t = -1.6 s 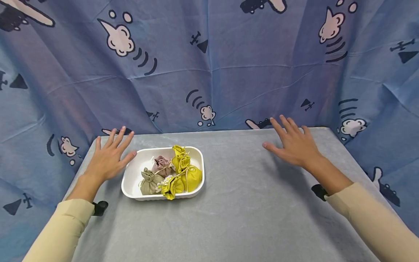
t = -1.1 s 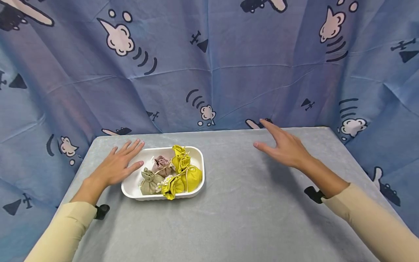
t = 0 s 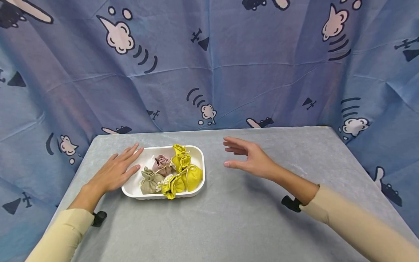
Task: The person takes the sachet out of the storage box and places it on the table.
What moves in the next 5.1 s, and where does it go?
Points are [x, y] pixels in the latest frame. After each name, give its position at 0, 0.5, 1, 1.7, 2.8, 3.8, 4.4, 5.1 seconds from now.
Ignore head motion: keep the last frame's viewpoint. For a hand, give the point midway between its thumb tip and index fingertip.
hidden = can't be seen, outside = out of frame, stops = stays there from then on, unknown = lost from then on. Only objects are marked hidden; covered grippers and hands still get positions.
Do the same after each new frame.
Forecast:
right hand: [230, 151] [215, 157] [201, 161] [191, 164] [186, 165] [189, 171] [192, 169] [193, 159]

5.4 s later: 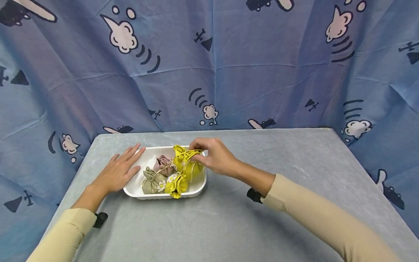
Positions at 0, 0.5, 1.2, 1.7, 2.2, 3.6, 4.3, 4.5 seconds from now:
yellow drawstring sachet: [193, 165] [199, 156] [232, 141] [249, 143] [256, 148] stops
right hand: [197, 157] [204, 147] [239, 132] [257, 134] [265, 140] [255, 138] [228, 151] [220, 155]

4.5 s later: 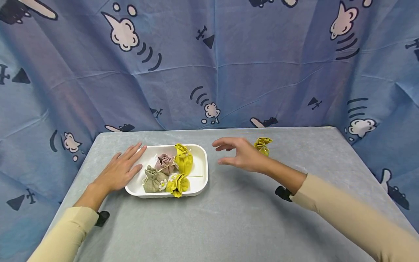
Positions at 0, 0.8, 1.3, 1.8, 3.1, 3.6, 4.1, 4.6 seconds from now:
yellow drawstring sachet: [178, 185] [178, 185] [178, 185] [178, 185] [177, 186] [181, 183] [189, 171] [199, 161]
right hand: [221, 155] [197, 171] [188, 179] [182, 183] [181, 185] [185, 177] [193, 167] [203, 155]

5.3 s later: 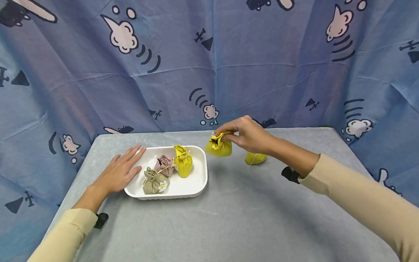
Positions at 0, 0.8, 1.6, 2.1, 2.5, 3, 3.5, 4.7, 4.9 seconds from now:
yellow drawstring sachet: [219, 146] [233, 141] [234, 148] stops
right hand: [225, 139] [240, 134] [241, 141] [241, 143] [238, 137] [232, 134] [218, 136] [189, 151] [187, 152]

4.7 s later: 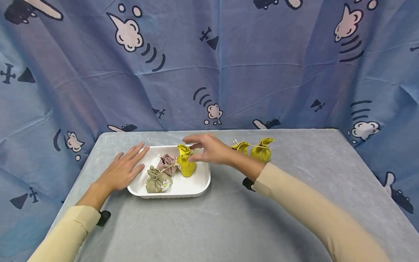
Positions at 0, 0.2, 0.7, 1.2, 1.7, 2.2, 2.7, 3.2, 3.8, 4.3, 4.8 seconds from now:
yellow drawstring sachet: [187, 162] [187, 162] [187, 162] [186, 162] [188, 163] [192, 157] [200, 149] [211, 142] [219, 147] [219, 152] [221, 155]
right hand: [193, 150] [191, 152] [187, 153] [187, 155] [190, 153] [192, 147] [201, 138] [212, 131] [221, 135] [221, 140] [223, 144]

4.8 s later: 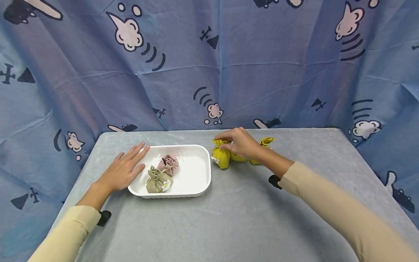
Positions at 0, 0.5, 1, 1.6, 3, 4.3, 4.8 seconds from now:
dusty pink drawstring sachet: [169, 165] [169, 165] [169, 165] [169, 165] [169, 165] [177, 166] [185, 167]
right hand: [224, 143] [224, 145] [217, 139] [193, 146] [171, 163] [179, 160] [188, 159]

